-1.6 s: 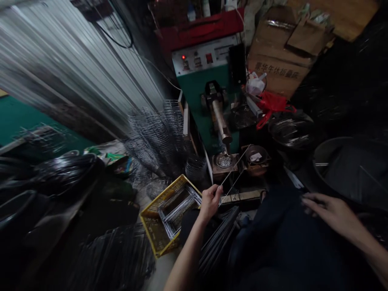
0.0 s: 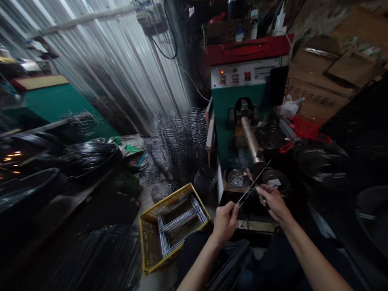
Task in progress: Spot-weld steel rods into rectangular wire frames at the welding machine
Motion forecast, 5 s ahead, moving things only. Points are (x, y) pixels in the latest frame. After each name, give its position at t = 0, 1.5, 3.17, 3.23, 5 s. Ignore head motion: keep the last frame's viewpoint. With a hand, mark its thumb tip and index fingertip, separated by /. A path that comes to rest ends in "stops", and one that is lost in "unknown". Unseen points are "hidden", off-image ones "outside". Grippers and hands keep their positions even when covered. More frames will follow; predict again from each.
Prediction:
left hand: (238, 206)/(236, 217) (245, 198)/(242, 208) unknown
right hand: (256, 188)/(260, 195) (260, 181)/(264, 186) (274, 257)/(273, 254) (272, 257)/(271, 254) (383, 238)/outside

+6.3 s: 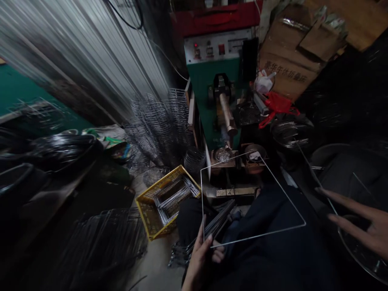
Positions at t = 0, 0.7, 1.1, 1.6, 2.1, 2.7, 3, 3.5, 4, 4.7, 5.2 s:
rectangular wire frame: (246, 196) (246, 196) (241, 197) (253, 200) (249, 196) (250, 196) (250, 193) (251, 190) (250, 189) (229, 137) (226, 132)
straight steel rod: (317, 179) (282, 182) (268, 195) (236, 200) (244, 197) (245, 196) (245, 193) (245, 192) (245, 189) (225, 136) (222, 131)
left hand: (210, 234)/(200, 221) (215, 235)/(206, 223) (213, 233)/(204, 219) (217, 233)/(206, 220) (214, 234)/(202, 220) (214, 237)/(201, 222) (215, 234)/(203, 217) (215, 233)/(203, 216) (217, 232)/(205, 214) (208, 157)/(199, 151) (205, 154)/(197, 149)
right hand: (330, 216)/(324, 192) (293, 228)/(284, 200) (280, 232)/(269, 207) (250, 237)/(239, 215) (257, 238)/(247, 215) (262, 242)/(248, 219) (263, 237)/(249, 216) (262, 236)/(249, 214) (262, 235)/(250, 212) (239, 155)/(237, 145) (237, 149)/(235, 141)

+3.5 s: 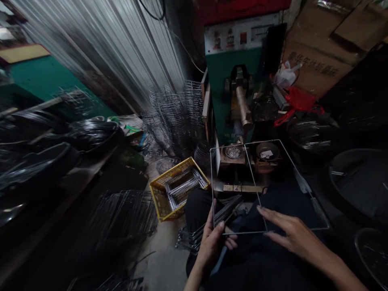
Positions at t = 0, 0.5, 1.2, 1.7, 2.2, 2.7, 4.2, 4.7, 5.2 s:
rectangular wire frame: (262, 186) (261, 185) (243, 131) (241, 126) (235, 125) (234, 130) (257, 160) (263, 166) (256, 167)
straight steel rod: (256, 188) (256, 183) (239, 129) (236, 125) (232, 124) (233, 127) (264, 171) hidden hidden
left hand: (223, 221)/(212, 204) (225, 221)/(214, 203) (220, 149)/(211, 143) (218, 146)/(210, 141) (218, 147)/(208, 144) (218, 148)/(208, 146) (248, 148)/(242, 156) (249, 173)/(243, 176) (240, 174)/(239, 180)
right hand: (270, 232)/(258, 209) (270, 231)/(259, 207) (252, 150)/(251, 140) (251, 144)/(249, 135) (249, 140)/(248, 135) (262, 128)/(265, 124) (366, 244)/(362, 239) (386, 249)/(384, 251) unknown

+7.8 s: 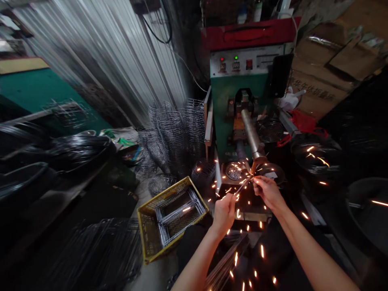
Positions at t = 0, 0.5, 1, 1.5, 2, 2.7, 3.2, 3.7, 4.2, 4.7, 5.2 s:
rectangular wire frame: (249, 179) (255, 173) (256, 177) (167, 215) (173, 216) hidden hidden hidden hidden hidden hidden
rectangular wire frame: hidden hidden hidden hidden hidden hidden hidden (279, 248) (276, 273) (263, 251) (264, 256)
straight steel rod: hidden hidden hidden hidden hidden hidden hidden hidden hidden (355, 230) (297, 251)
left hand: (234, 199)/(236, 207) (238, 190)/(239, 197) (239, 194)/(239, 200) (150, 220)/(155, 221) (161, 233)/(162, 233) (193, 278)/(192, 280) (215, 245)/(221, 239) (224, 264)/(216, 241) outside/(208, 284) outside/(205, 270) outside/(211, 268)
right hand: (254, 179)/(254, 183) (258, 175)/(259, 179) (260, 216)/(263, 223) (261, 277)/(258, 272) (260, 273)/(258, 270) (348, 234)/(350, 233) unknown

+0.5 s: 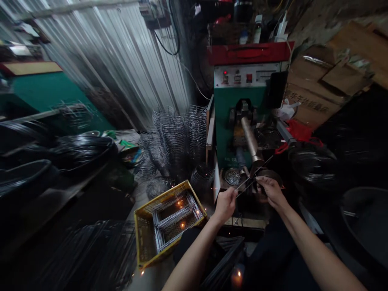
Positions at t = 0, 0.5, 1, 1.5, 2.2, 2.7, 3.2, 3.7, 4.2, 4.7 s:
rectangular wire frame: (253, 176) (254, 180) (166, 215) (171, 217) hidden hidden hidden hidden hidden hidden
rectangular wire frame: hidden hidden hidden hidden hidden hidden (274, 249) (272, 275) (259, 252) (261, 257)
straight steel rod: hidden hidden hidden hidden hidden hidden hidden hidden (344, 231) (291, 251)
left hand: (236, 192)/(237, 199) (237, 196)/(237, 202) (149, 220)/(153, 221) (158, 234)/(159, 234) (191, 277)/(189, 281) (213, 244)/(219, 240) (222, 261)/(214, 240) outside/(204, 286) outside/(202, 271) outside/(207, 269)
right hand: (256, 178)/(257, 182) (257, 218)/(259, 225) (257, 279)/(254, 275) (256, 276)/(254, 274) (341, 239)/(344, 238) unknown

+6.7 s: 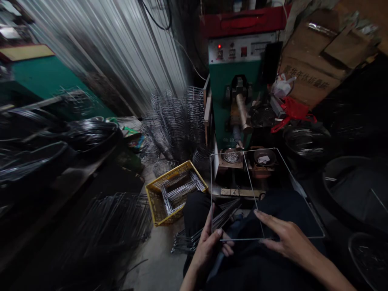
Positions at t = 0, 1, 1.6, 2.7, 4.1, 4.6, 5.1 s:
rectangular wire frame: (259, 194) (257, 188) (250, 172) (237, 132) (258, 175) (261, 170) (263, 166)
straight steel rod: (253, 194) (254, 187) (248, 166) (232, 130) hidden hidden hidden
left hand: (220, 228)/(211, 209) (223, 225)/(212, 205) (224, 203)/(213, 186) (218, 151)/(208, 146) (211, 164)/(208, 163) unknown
right hand: (266, 239)/(255, 212) (267, 235)/(257, 205) (259, 206)/(252, 185) (246, 147)/(247, 141) (322, 208)/(318, 206) (355, 242)/(358, 243) outside

